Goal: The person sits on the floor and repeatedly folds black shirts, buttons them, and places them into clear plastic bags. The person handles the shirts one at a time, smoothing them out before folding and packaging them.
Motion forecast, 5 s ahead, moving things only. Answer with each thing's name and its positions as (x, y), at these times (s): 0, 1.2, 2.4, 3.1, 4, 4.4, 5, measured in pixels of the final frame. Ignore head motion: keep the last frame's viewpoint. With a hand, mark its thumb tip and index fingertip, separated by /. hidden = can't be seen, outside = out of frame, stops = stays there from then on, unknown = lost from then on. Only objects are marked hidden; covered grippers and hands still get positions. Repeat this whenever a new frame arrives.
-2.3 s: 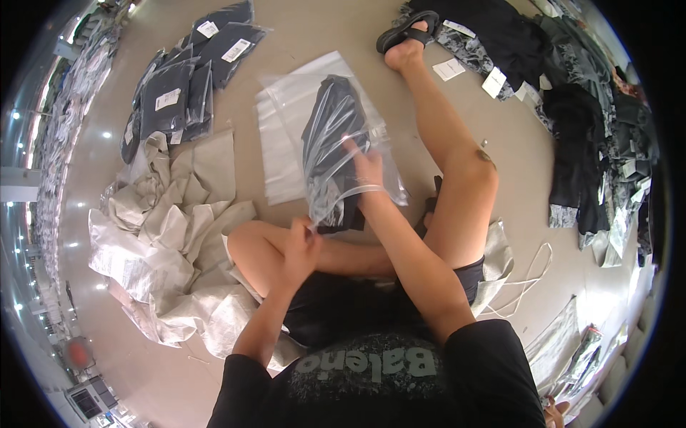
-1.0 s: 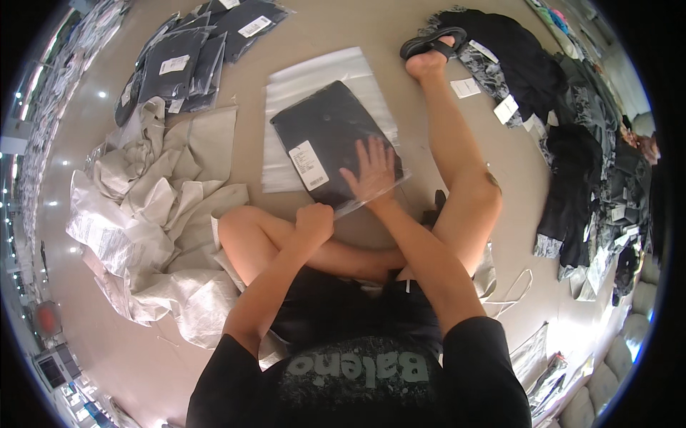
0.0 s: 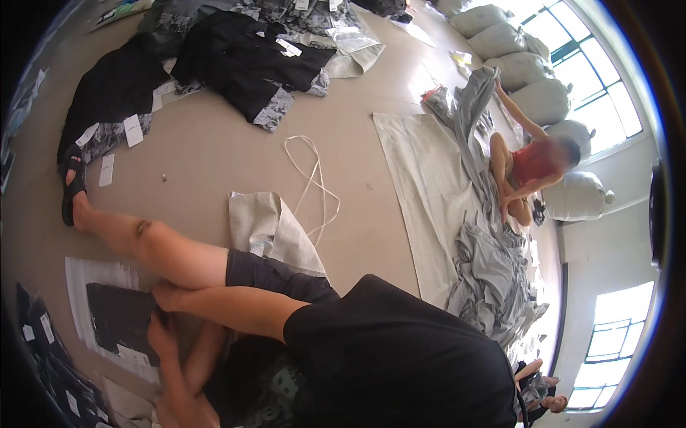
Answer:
folded black shirt: (121, 321) (127, 325) (77, 386) (78, 358) stops
clear plastic bag: (121, 323) (133, 324) (77, 386) (78, 358) stops
black buttoned shirt with patterned cuffs: (113, 86) (113, 86) (117, 86) (103, 85) (170, 186) (185, 191) (171, 198)
left hand: (167, 316)/(161, 315) (133, 348)/(135, 353) (106, 414)/(99, 412) (65, 295)/(64, 292) (193, 179)/(182, 173) (175, 195)/(175, 194) (111, 201)/(116, 193)
right hand: (158, 306)/(159, 305) (133, 323)/(115, 308) (140, 108)/(145, 100) (154, 90)/(146, 104) (210, 181)/(214, 174) (240, 233)/(239, 231) (312, 166)/(307, 175)

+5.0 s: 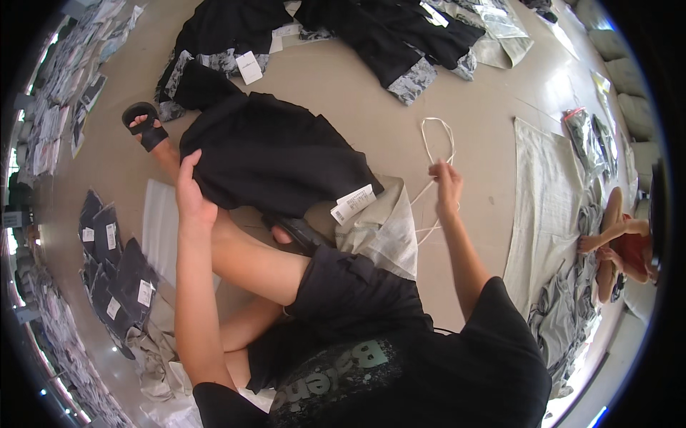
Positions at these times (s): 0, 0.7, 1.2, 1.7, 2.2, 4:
black buttoned shirt with patterned cuffs: (273, 155) (276, 170) (109, 46) (108, 237) (226, 276) (233, 262)
left hand: (200, 150)/(209, 140) (219, 185)/(202, 165) unknown
right hand: (440, 160)/(431, 167) (248, 92)/(234, 82) unknown

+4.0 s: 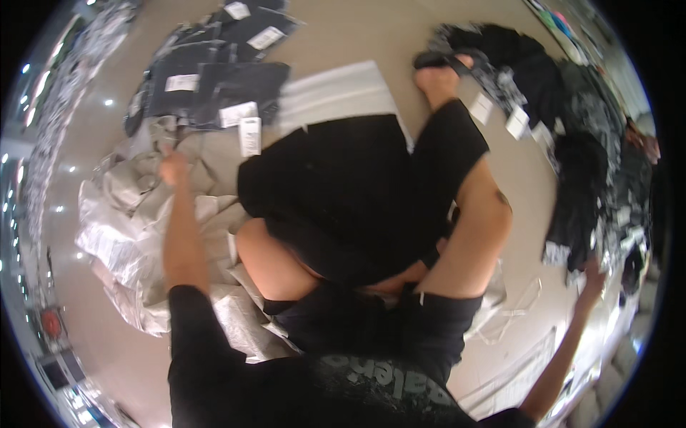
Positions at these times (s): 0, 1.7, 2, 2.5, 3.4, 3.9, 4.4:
black buttoned shirt with patterned cuffs: (343, 193) (318, 71) (362, 23) outside (417, 71) (368, 128) (387, 151)
left hand: (171, 147)/(164, 152) (174, 83)/(174, 68) outside outside unknown
right hand: (588, 262)/(581, 257) (381, 17)/outside outside outside unknown

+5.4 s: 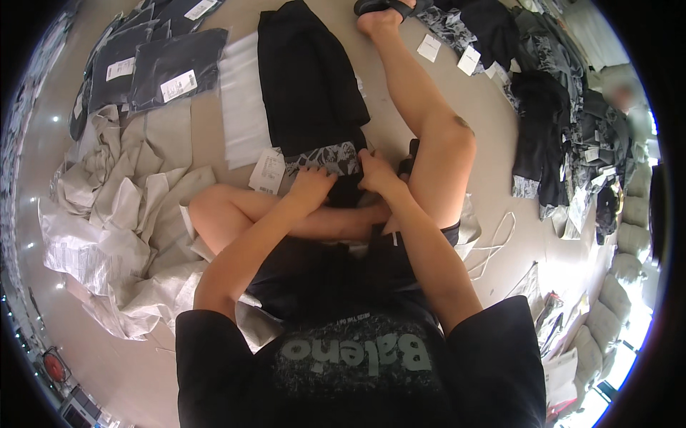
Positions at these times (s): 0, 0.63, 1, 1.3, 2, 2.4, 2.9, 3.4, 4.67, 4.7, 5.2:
black buttoned shirt with patterned cuffs: (314, 102) (310, 85) (313, 87) (311, 84) (291, 66) (321, 137) (330, 135) (328, 132) (332, 130) (331, 130) (340, 126)
left hand: (327, 195)/(326, 184) (309, 145)/(312, 147) (333, 114)/(334, 105) (337, 108)/(338, 93) (337, 94)/(337, 78) (283, 141)/(283, 125) (288, 141)/(275, 141) (260, 154)/(249, 149) (309, 134)/(290, 119) (311, 134)/(292, 118) (347, 149)/(344, 135)
right hand: (364, 170)/(363, 160) (349, 146)/(353, 151) (352, 107)/(353, 93) (331, 50)/(333, 43) (333, 49)/(323, 50) (368, 121)/(363, 112) (365, 108)/(376, 96) (301, 145)/(294, 124) (341, 115)/(349, 111) (339, 115)/(349, 111) (335, 119)/(345, 112)

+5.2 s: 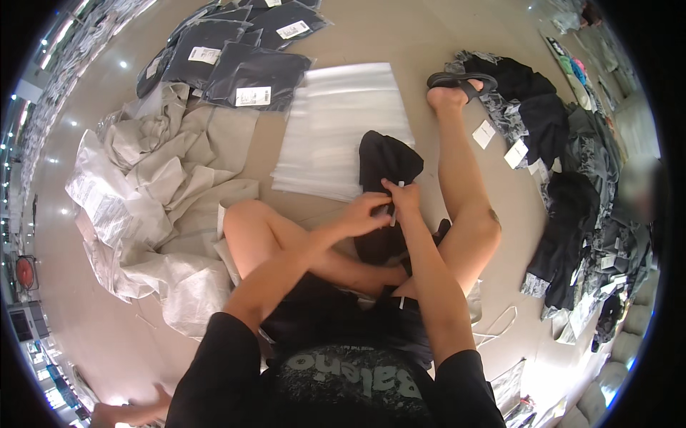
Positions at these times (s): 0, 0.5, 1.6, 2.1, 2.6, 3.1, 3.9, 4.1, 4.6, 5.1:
black buttoned shirt with patterned cuffs: (385, 187) (569, 190) (343, 215) (333, 254) (350, 256) (372, 270) (361, 287) (370, 265) (359, 226) (299, 261)
clear plastic bag: (343, 128) (348, 129) (271, 147) (273, 100) (300, 96) (313, 184) (316, 168) (329, 155) (318, 147) (341, 135)
left hand: (385, 210)/(386, 197) (365, 165)/(369, 155) (298, 200)/(295, 194) (287, 213)/(294, 204) (288, 216)/(293, 204) (329, 225)/(333, 218) (348, 231)/(354, 220) (292, 220)/(292, 215) (309, 192)/(317, 183) (290, 191)/(302, 184)
right hand: (382, 179)/(392, 175) (509, 211)/(506, 197) (368, 196)/(349, 196) (374, 228)/(324, 229) (392, 240)/(347, 231) (421, 258)/(375, 252) (400, 274)/(373, 266) (415, 259)/(389, 245) (408, 235)/(375, 201) (347, 268)/(316, 234)

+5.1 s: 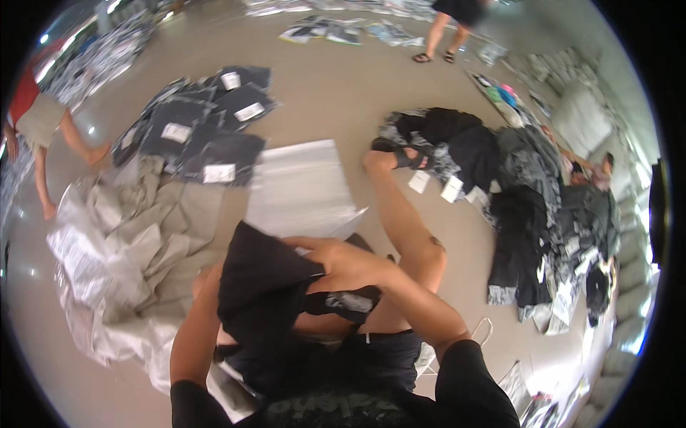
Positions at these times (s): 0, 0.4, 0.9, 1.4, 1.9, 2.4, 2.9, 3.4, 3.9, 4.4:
black buttoned shirt with patterned cuffs: (279, 289) (287, 281) (308, 270) (310, 264) (305, 250) (314, 233) (317, 217) (303, 219) stops
clear plastic bag: (300, 198) (306, 199) (309, 186) (302, 200) (298, 198) (316, 217) (311, 210) (304, 214) (306, 221) (303, 221)
left hand: (263, 245)/(272, 240) (248, 227)/(259, 225) (245, 221)/(252, 219) (300, 258)/(306, 250) (275, 255)/(272, 247) (296, 283)/(293, 275) (302, 268)/(299, 260) (302, 271)/(292, 274) (303, 281)/(295, 281) (300, 281)/(290, 282)
right hand: (317, 290)/(289, 265) (307, 290)/(295, 275) (308, 270)/(303, 262) (303, 259)/(310, 250) (313, 244)/(312, 239) (319, 220)/(324, 221) (306, 205)/(325, 202) (298, 245)/(292, 227) (311, 246)/(324, 220) (349, 245)/(347, 235)

